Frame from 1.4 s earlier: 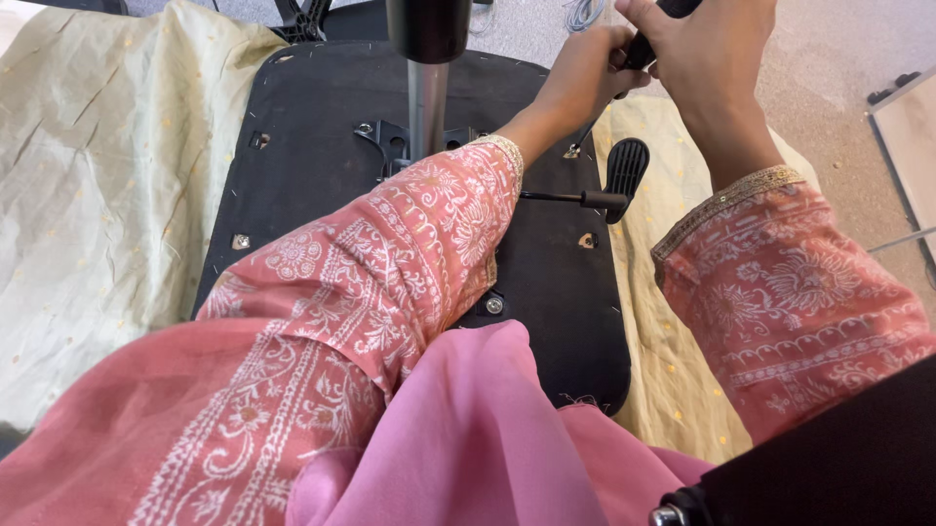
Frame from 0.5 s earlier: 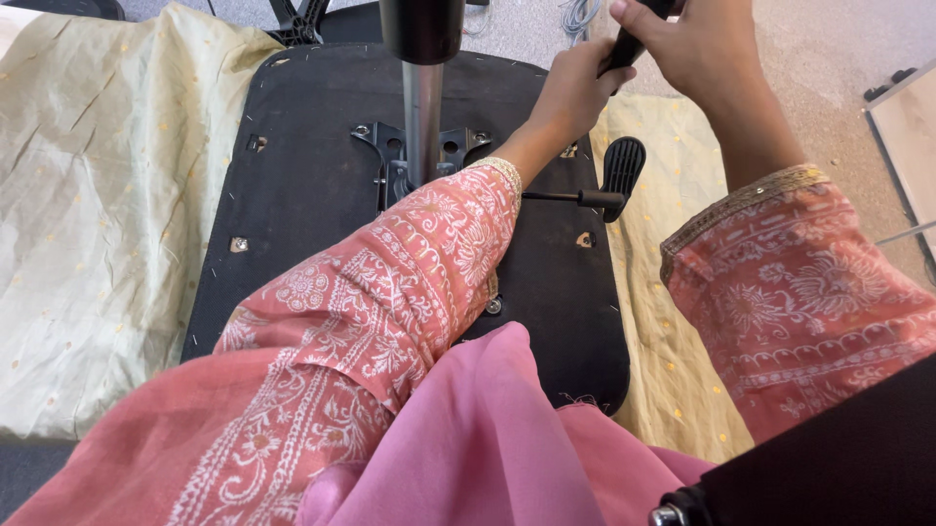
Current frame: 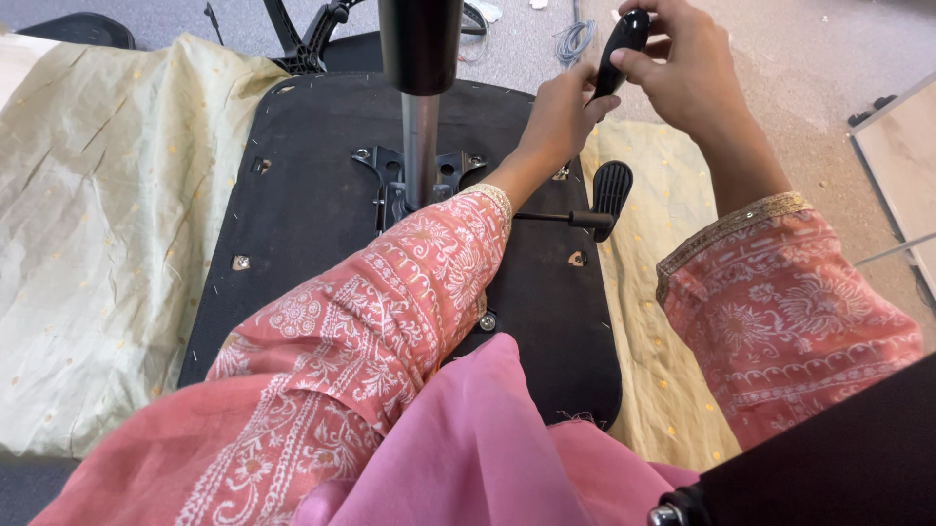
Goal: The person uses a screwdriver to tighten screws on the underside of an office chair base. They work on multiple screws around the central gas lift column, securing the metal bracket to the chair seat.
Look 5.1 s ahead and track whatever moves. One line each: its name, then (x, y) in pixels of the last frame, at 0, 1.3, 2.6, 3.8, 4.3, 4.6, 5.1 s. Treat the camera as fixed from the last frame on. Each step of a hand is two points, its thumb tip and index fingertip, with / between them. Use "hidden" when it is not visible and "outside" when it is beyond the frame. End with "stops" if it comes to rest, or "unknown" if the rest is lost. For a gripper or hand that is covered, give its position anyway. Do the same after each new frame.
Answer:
left hand: (620, 96)/(605, 80) (617, 101)/(600, 86) (609, 95)/(596, 91) (622, 117)/(589, 115) (619, 115)/(607, 83) (623, 107)/(615, 82) (622, 115)/(610, 91)
right hand: (619, 58)/(628, 13) (603, 68)/(632, 33) (624, 65)/(618, 20) (609, 47)/(637, 22) (619, 58)/(645, 36) (613, 57)/(641, 22) (614, 70)/(660, 45)

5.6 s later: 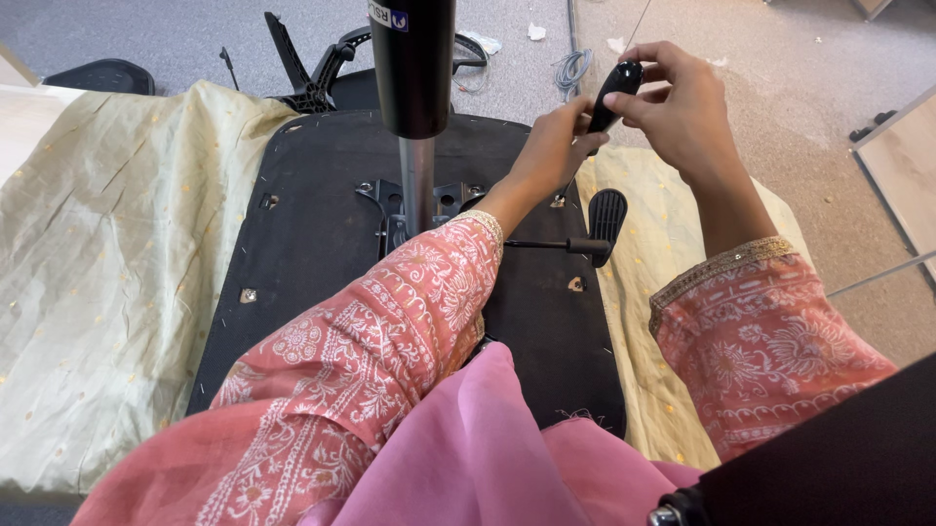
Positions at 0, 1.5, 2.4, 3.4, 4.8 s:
left hand: (607, 137)/(602, 115) (614, 139)/(605, 122) (618, 135)/(610, 90) (610, 119)/(602, 119) (618, 137)/(606, 126)

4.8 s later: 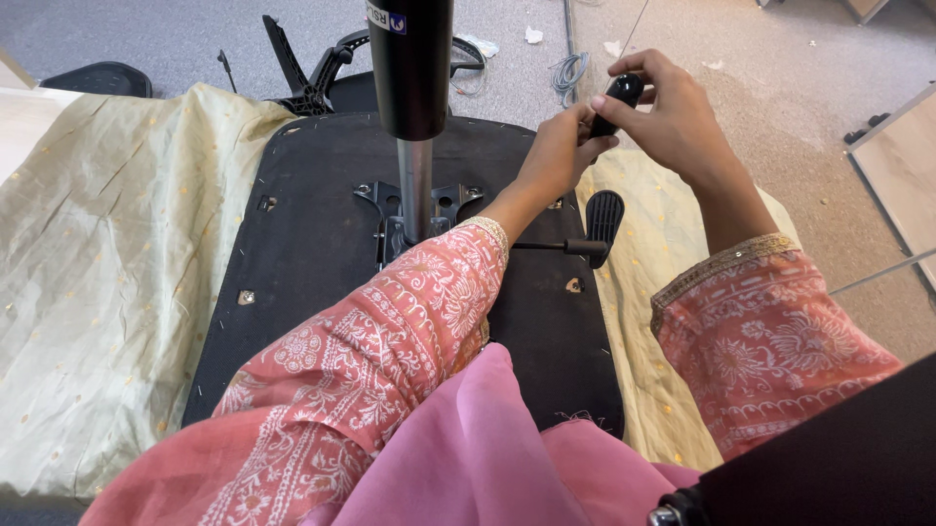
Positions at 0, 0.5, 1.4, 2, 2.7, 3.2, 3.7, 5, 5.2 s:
right hand: (598, 106)/(619, 72) (603, 102)/(634, 79) (598, 114)/(630, 86) (607, 105)/(634, 87) (602, 108)/(644, 86) (615, 110)/(624, 74) (606, 114)/(604, 76) (619, 110)/(611, 77) (605, 108)/(629, 81)

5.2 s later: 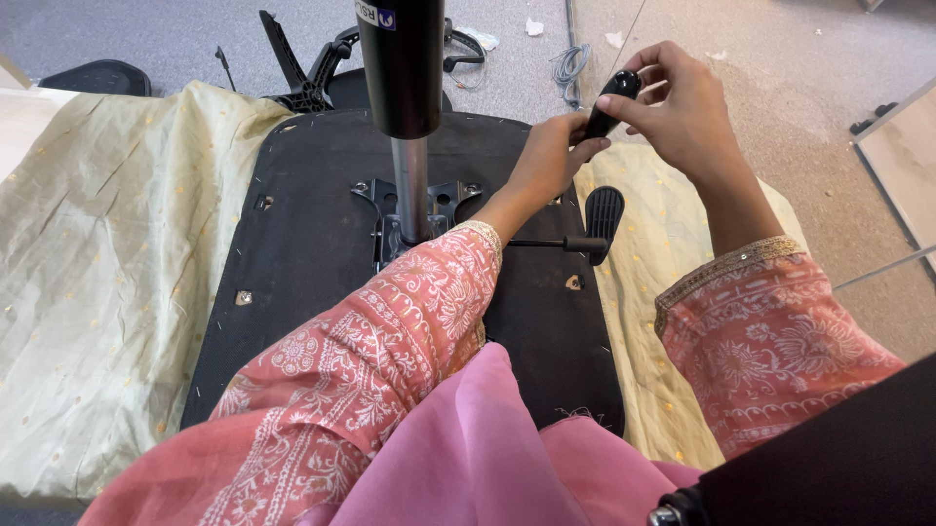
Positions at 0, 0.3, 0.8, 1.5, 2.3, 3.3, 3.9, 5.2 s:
right hand: (606, 102)/(630, 74) (602, 102)/(629, 60) (601, 106)/(642, 93) (596, 98)/(650, 89) (595, 106)/(621, 71) (617, 108)/(615, 67) (606, 105)/(605, 59) (602, 107)/(595, 76)

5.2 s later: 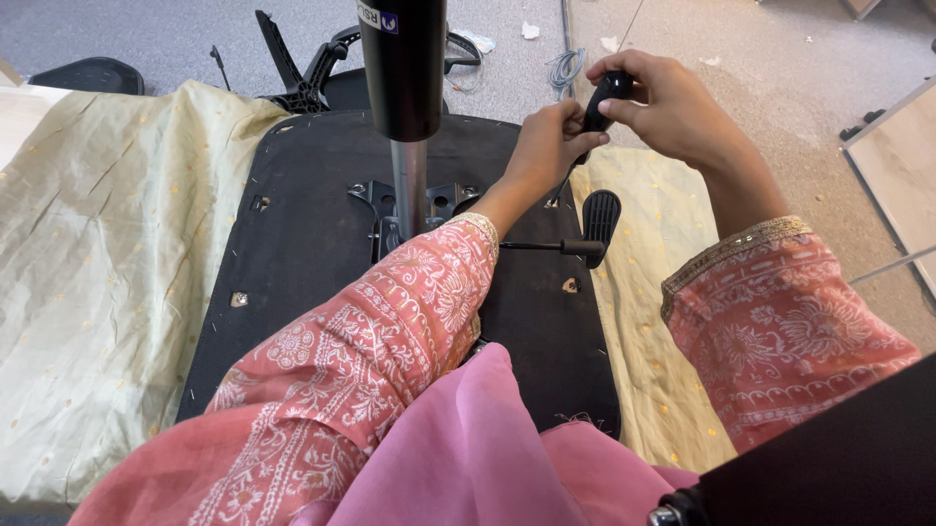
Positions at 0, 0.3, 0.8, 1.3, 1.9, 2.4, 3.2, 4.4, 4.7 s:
left hand: (605, 140)/(584, 133) (606, 137)/(598, 127) (604, 133)/(591, 128) (607, 138)/(595, 127) (600, 136)/(589, 131) (597, 142)/(590, 136) (594, 141)/(586, 139) (591, 147)/(580, 149) (586, 144)/(577, 145)
right hand: (601, 108)/(594, 78) (592, 99)/(628, 84) (593, 96)/(603, 59) (589, 96)/(626, 85) (598, 107)/(591, 63) (579, 101)/(625, 79) (585, 99)/(624, 75) (572, 106)/(609, 87) (587, 121)/(586, 77)

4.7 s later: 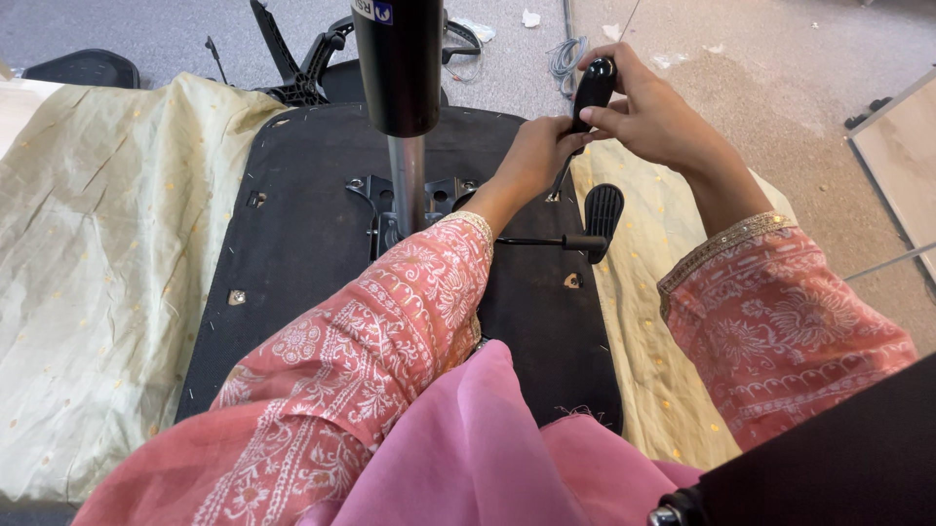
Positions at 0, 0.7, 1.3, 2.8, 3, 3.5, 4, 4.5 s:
black-handled screwdriver: (584, 115) (588, 124) (590, 116) (592, 107) (596, 109) (593, 110) (591, 114) (602, 109)
right hand: (587, 113)/(586, 68) (582, 94)/(628, 73) (589, 91)/(596, 39) (601, 87)/(592, 54) (601, 89)/(602, 63) (585, 75)/(623, 79) (597, 100)/(588, 60) (599, 83)/(628, 54)

